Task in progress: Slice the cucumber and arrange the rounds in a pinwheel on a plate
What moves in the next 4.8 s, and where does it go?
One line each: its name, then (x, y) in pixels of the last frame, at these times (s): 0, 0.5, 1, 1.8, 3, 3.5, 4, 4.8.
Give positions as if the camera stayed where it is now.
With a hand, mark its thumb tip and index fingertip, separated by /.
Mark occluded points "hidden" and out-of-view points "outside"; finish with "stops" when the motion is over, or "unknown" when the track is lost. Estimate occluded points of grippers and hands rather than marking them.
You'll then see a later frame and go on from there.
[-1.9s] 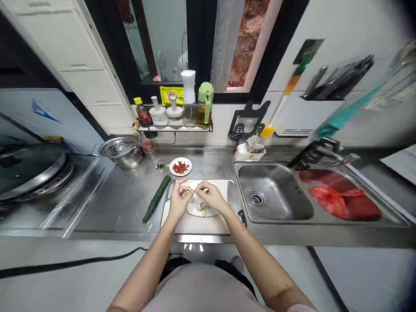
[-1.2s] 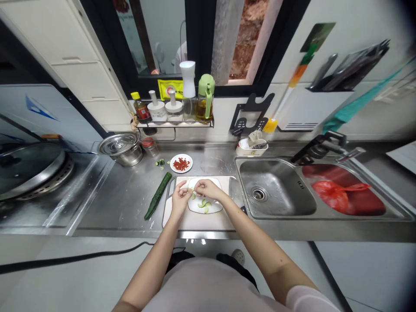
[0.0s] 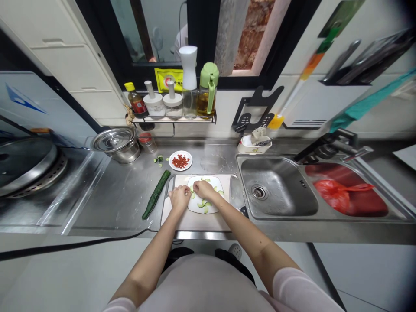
right hand: (196, 189)/(194, 191) (195, 188)/(195, 190) (199, 189)/(199, 189) (199, 189)/(199, 189) (201, 189)/(200, 190) (215, 183)/(213, 184) (222, 189)/(220, 190) (225, 193)/(223, 195)

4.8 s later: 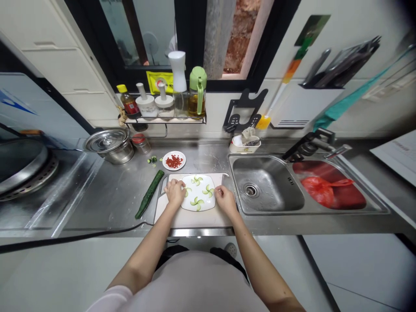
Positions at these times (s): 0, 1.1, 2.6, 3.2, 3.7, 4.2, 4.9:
red chili piece: hidden hidden (185, 158) (196, 178) stops
left hand: (183, 188)/(184, 187) (178, 202)/(173, 193) (179, 202)/(173, 193) (179, 202)/(172, 194) (179, 202)/(172, 194) (178, 202)/(172, 194) (187, 188)/(186, 184)
right hand: (217, 190)/(215, 192) (203, 170)/(202, 170) (187, 158)/(185, 159) (199, 178)/(198, 180) (199, 179)/(199, 180) stops

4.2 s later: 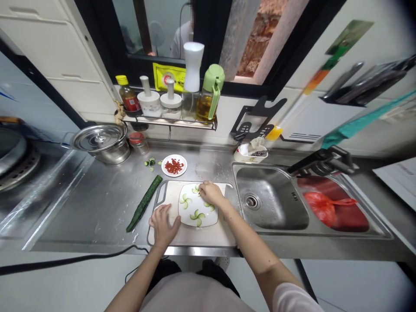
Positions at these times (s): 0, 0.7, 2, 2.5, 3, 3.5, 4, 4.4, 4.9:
left hand: (176, 215)/(170, 205) (188, 200)/(186, 195) (196, 189)/(196, 190) (197, 189)/(196, 190) (197, 189)/(197, 189) (192, 190)/(193, 189) (194, 201)/(195, 199) (188, 201)/(189, 199) (184, 201)/(185, 199)
right hand: (202, 191)/(201, 192) (202, 192)/(200, 193) (200, 188)/(199, 189) (201, 189)/(200, 189) (202, 189)/(200, 189) (205, 187)/(204, 188) (193, 173)/(191, 174) (180, 170)/(178, 170) (176, 171)/(173, 169)

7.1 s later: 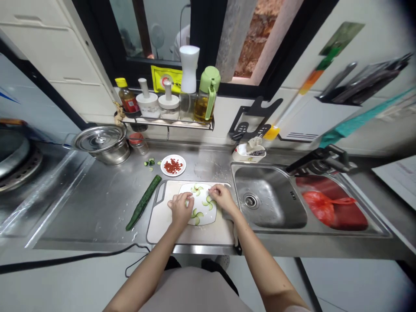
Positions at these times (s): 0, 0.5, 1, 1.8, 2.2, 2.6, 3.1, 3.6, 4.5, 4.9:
red chili piece: (209, 192) (211, 201) stops
left hand: (191, 198)/(192, 196) (200, 201)/(200, 200) (206, 200)/(205, 201) (207, 201)/(207, 202) (207, 201)/(207, 201) (207, 201)/(206, 201) (203, 200)/(202, 199) (191, 205)/(192, 203) (184, 206)/(185, 203) (185, 207)/(185, 204)
right hand: (211, 191)/(211, 192) (212, 202)/(212, 203) (212, 203)/(212, 204) (212, 201)/(212, 202) (213, 201)/(212, 202) (212, 201)/(212, 202) (216, 198)/(216, 200) (197, 176)/(196, 177) (179, 167)/(177, 166) (180, 166)/(178, 166)

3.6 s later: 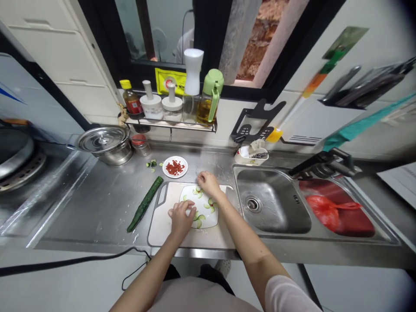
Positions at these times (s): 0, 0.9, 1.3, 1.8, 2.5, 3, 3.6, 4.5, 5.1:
red chili piece: hidden hidden (179, 170) (186, 170) (202, 207) (198, 216) stops
left hand: (193, 208)/(194, 205) (186, 208)/(187, 206) (186, 209)/(187, 207) (189, 210)/(191, 207) (186, 209)/(186, 207) (192, 215)/(192, 213) stops
right hand: (199, 178)/(198, 179) (180, 168)/(178, 168) (181, 167)/(180, 168) (186, 170)/(186, 170) (204, 207)/(203, 209) (200, 216)/(200, 219) stops

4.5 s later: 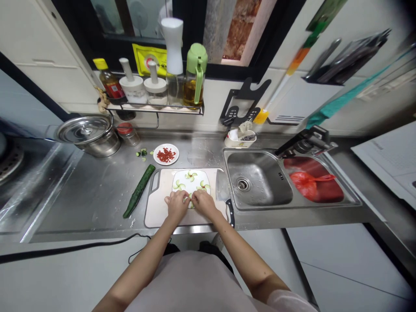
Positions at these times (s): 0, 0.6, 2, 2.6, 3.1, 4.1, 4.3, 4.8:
left hand: (188, 197)/(188, 197) (188, 197)/(188, 197) (185, 196)/(186, 196) (181, 198)/(182, 197) (178, 199)/(179, 197) (177, 198)/(179, 197) (176, 197)/(178, 196) (178, 195)/(180, 194)
right hand: (193, 197)/(193, 200) (193, 197)/(194, 199) (187, 171)/(186, 172) (171, 156)/(171, 158) (169, 159)/(168, 157) (168, 159)/(167, 158) (170, 160)/(168, 157) (173, 154)/(171, 155)

